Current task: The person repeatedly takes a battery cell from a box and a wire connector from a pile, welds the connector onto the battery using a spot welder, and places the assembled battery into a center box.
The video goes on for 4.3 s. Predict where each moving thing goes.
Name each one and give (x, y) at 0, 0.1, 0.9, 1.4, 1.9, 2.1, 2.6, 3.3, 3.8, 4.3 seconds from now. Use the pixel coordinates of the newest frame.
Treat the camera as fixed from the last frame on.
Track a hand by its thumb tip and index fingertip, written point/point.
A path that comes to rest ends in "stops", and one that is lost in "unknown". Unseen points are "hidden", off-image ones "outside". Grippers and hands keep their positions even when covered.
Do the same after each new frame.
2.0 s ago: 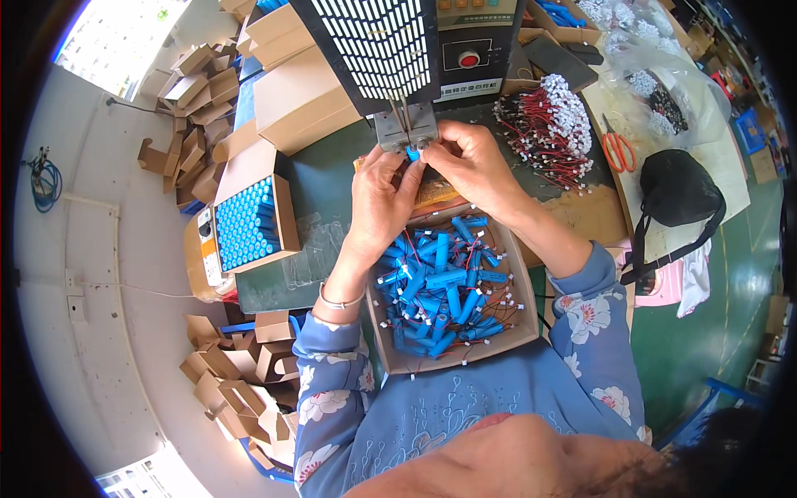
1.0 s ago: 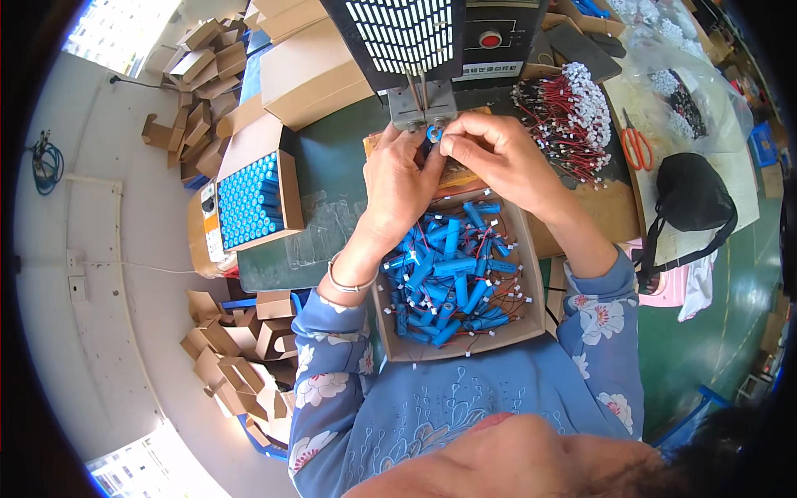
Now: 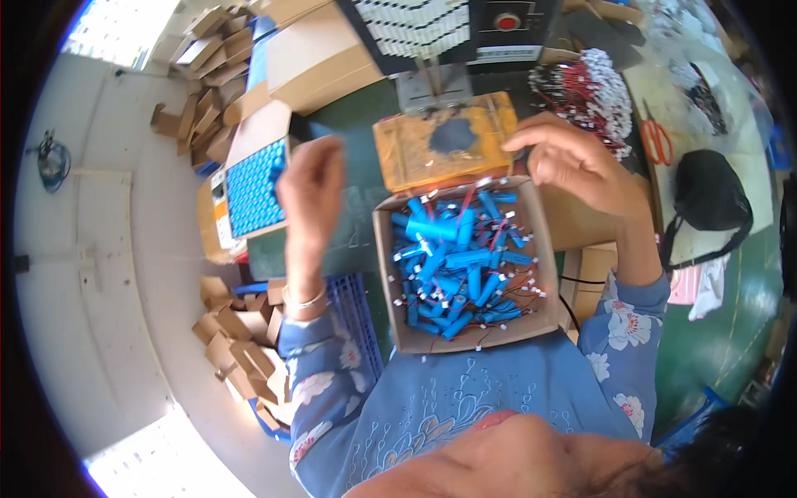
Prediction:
blue battery cell: hidden hidden (276, 156) (378, 138) (432, 126) (443, 121) (435, 122) (438, 121) (440, 121) (430, 125)
red and black wire connector: hidden hidden hidden (617, 172) (476, 140) (457, 120) (446, 118) (464, 127) (450, 118) (440, 122)
left hand: (335, 159)/(335, 144) (282, 173)/(277, 162) (261, 159)/(257, 156) (388, 131)/(373, 112) (444, 137)/(436, 130) (445, 135)/(437, 131) (440, 131)/(441, 128) (446, 131)/(437, 130) (446, 134)/(446, 121) (444, 131)/(435, 119)
right hand: (537, 162)/(518, 150) (577, 154)/(575, 148) (606, 160)/(612, 148) (627, 182)/(627, 171) (491, 144)/(481, 140) (464, 126)/(461, 123) (449, 123)/(451, 129) (472, 132)/(472, 127) (451, 117)/(459, 123) (440, 120)/(438, 119)

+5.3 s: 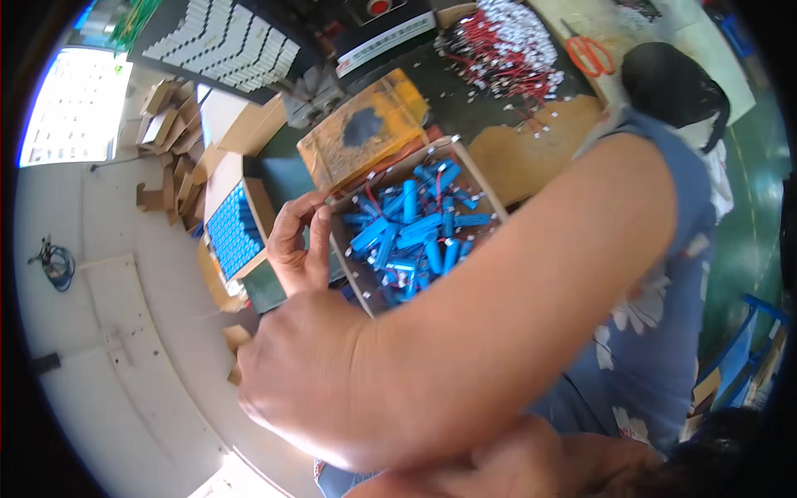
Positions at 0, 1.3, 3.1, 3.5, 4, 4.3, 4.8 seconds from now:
blue battery cell: hidden hidden (247, 188) (248, 220) (339, 141) (360, 117) (354, 121)
red and black wire connector: hidden hidden (559, 109) (513, 122) (387, 130) (364, 108) (361, 113)
left hand: (322, 208)/(322, 194) (420, 302)/(405, 213) (253, 191)/(242, 186) (237, 229)/(246, 225) (351, 147)/(344, 134) (370, 125)/(362, 124) (365, 127)/(360, 128)
right hand: (323, 407)/(324, 384) (613, 113)/(594, 116) (567, 116)/(565, 107) (526, 121)/(526, 122) (386, 133)/(396, 134) (361, 114)/(374, 116) (359, 115)/(367, 118)

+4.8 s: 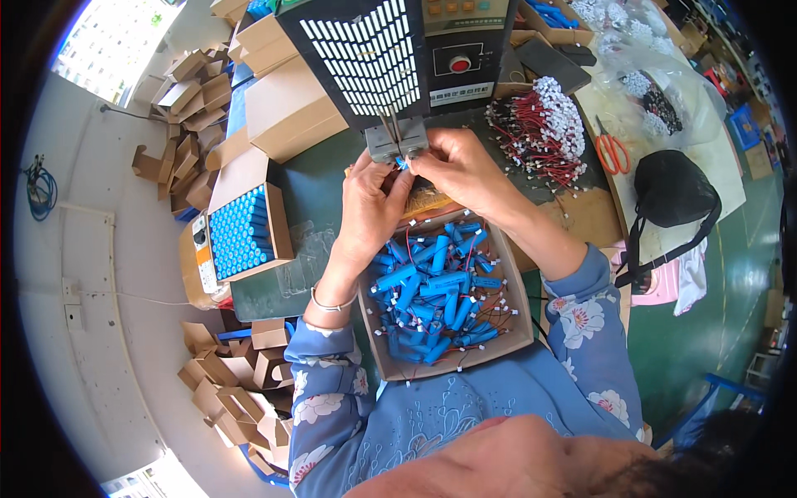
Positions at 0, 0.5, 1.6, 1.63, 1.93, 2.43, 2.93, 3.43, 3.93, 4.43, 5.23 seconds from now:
blue battery cell: (401, 163) (383, 163) (407, 160) (409, 161) (405, 162) (411, 215) hidden hidden hidden hidden hidden
red and black wire connector: (411, 158) (425, 158) (417, 154) (417, 155) (412, 157) (431, 220) hidden hidden hidden hidden hidden
blue battery cell: hidden hidden hidden hidden hidden hidden (252, 202) (236, 178) (399, 163) stops
red and black wire connector: hidden hidden hidden hidden hidden hidden hidden (570, 177) (456, 178) (414, 157) (443, 170)
left hand: (410, 172)/(404, 171) (396, 160)/(381, 139) (413, 170)/(411, 162) (413, 171)/(412, 162) (412, 174)/(409, 164) (357, 198)/(356, 172) (258, 199)/(252, 189) (223, 184)/(227, 177) (405, 177)/(398, 167) (407, 173)/(408, 168) (413, 170)/(400, 170)
right hand: (411, 159)/(415, 164) (461, 189)/(447, 163) (414, 156)/(423, 165) (414, 156)/(423, 164) (411, 156)/(416, 161) (455, 216)/(437, 207) (549, 205)/(553, 198) (567, 204)/(568, 189) (459, 185)/(457, 183) (415, 160)/(419, 165) (454, 177)/(450, 164)

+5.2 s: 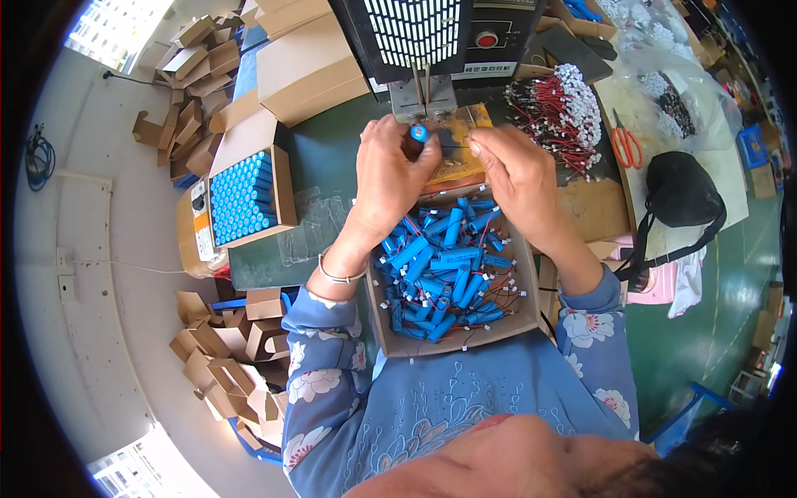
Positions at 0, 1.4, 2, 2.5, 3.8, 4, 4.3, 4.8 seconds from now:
blue battery cell: hidden hidden (255, 162) (345, 146) (416, 130) (405, 138) (429, 130) (425, 129)
red and black wire connector: hidden hidden (591, 155) (552, 165) (440, 133) (479, 139) (445, 128) (435, 125)
left hand: (432, 140)/(418, 139) (274, 170)/(271, 154) (256, 160)/(249, 156) (338, 160)/(353, 142) (424, 139)/(418, 140) (424, 129)/(414, 123) (435, 143)/(430, 136) (431, 144)/(433, 127)
right hand: (476, 150)/(473, 137) (554, 168)/(546, 161) (583, 185)/(584, 169) (559, 170)/(559, 169) (463, 142)/(467, 132) (486, 137)/(478, 129) (452, 134)/(451, 136) (433, 129)/(441, 134)

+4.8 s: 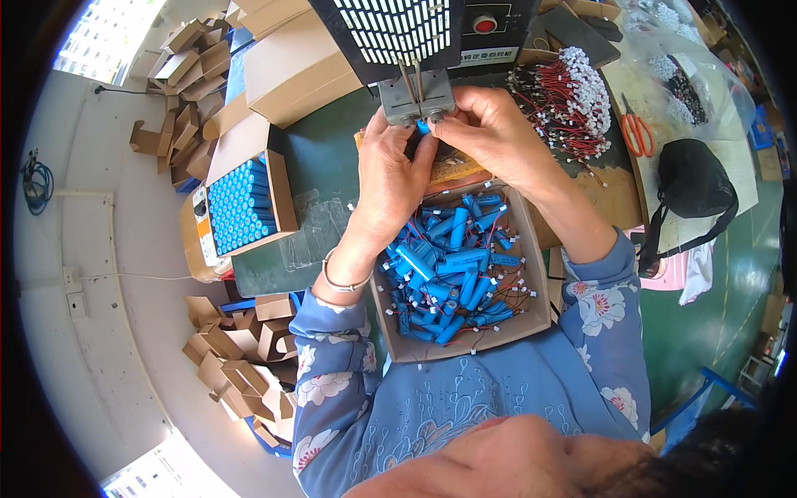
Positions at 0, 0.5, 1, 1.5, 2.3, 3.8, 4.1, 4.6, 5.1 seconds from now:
blue battery cell: hidden hidden hidden (237, 165) (413, 132) (400, 133) (425, 124) (418, 127) (417, 249)
red and black wire connector: hidden hidden hidden hidden (587, 120) (470, 132) (445, 125) (428, 123) hidden
left hand: (430, 141)/(431, 122) (430, 151)/(425, 128) (257, 170)/(252, 159) (240, 155)/(230, 152) (422, 140)/(410, 139) (423, 129)/(409, 121) (432, 137)/(425, 131) (431, 133)/(424, 128) (316, 165)/(320, 150)
right hand: (431, 126)/(440, 130) (438, 137)/(449, 140) (567, 172)/(569, 165) (573, 160)/(571, 150) (593, 155)/(588, 136) (477, 139)/(472, 123) (454, 131)/(454, 130) (429, 126)/(433, 125) (520, 173)/(504, 160)

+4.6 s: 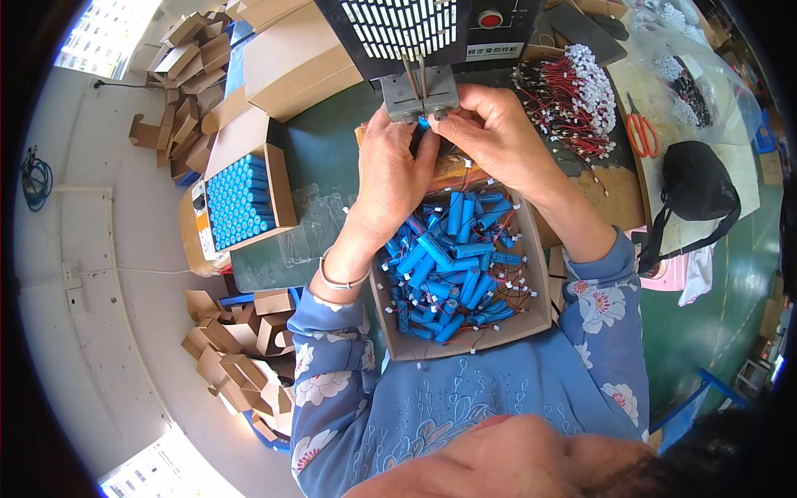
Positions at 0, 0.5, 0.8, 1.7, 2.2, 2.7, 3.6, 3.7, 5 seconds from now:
blue battery cell: (423, 122) (420, 247) hidden hidden hidden hidden hidden hidden hidden
blue battery cell: hidden hidden hidden (245, 153) (431, 119) (426, 122) (436, 119) (436, 120) hidden
red and black wire connector: hidden hidden hidden (597, 155) (527, 144) (438, 120) (449, 120) (448, 119) hidden
left hand: (436, 128)/(429, 123) (317, 159)/(321, 144) (255, 187)/(256, 178) (248, 166)/(244, 153) (432, 140)/(423, 132) (431, 138)/(426, 133) (441, 134)/(435, 122) (441, 134)/(436, 122) (257, 193)/(259, 184)
right hand: (435, 121)/(438, 120) (527, 171)/(511, 158) (599, 181)/(599, 174) (602, 177)/(603, 168) (541, 154)/(537, 141) (441, 121)/(446, 126) (457, 122)/(460, 125) (455, 121)/(457, 124) (577, 171)/(577, 158)

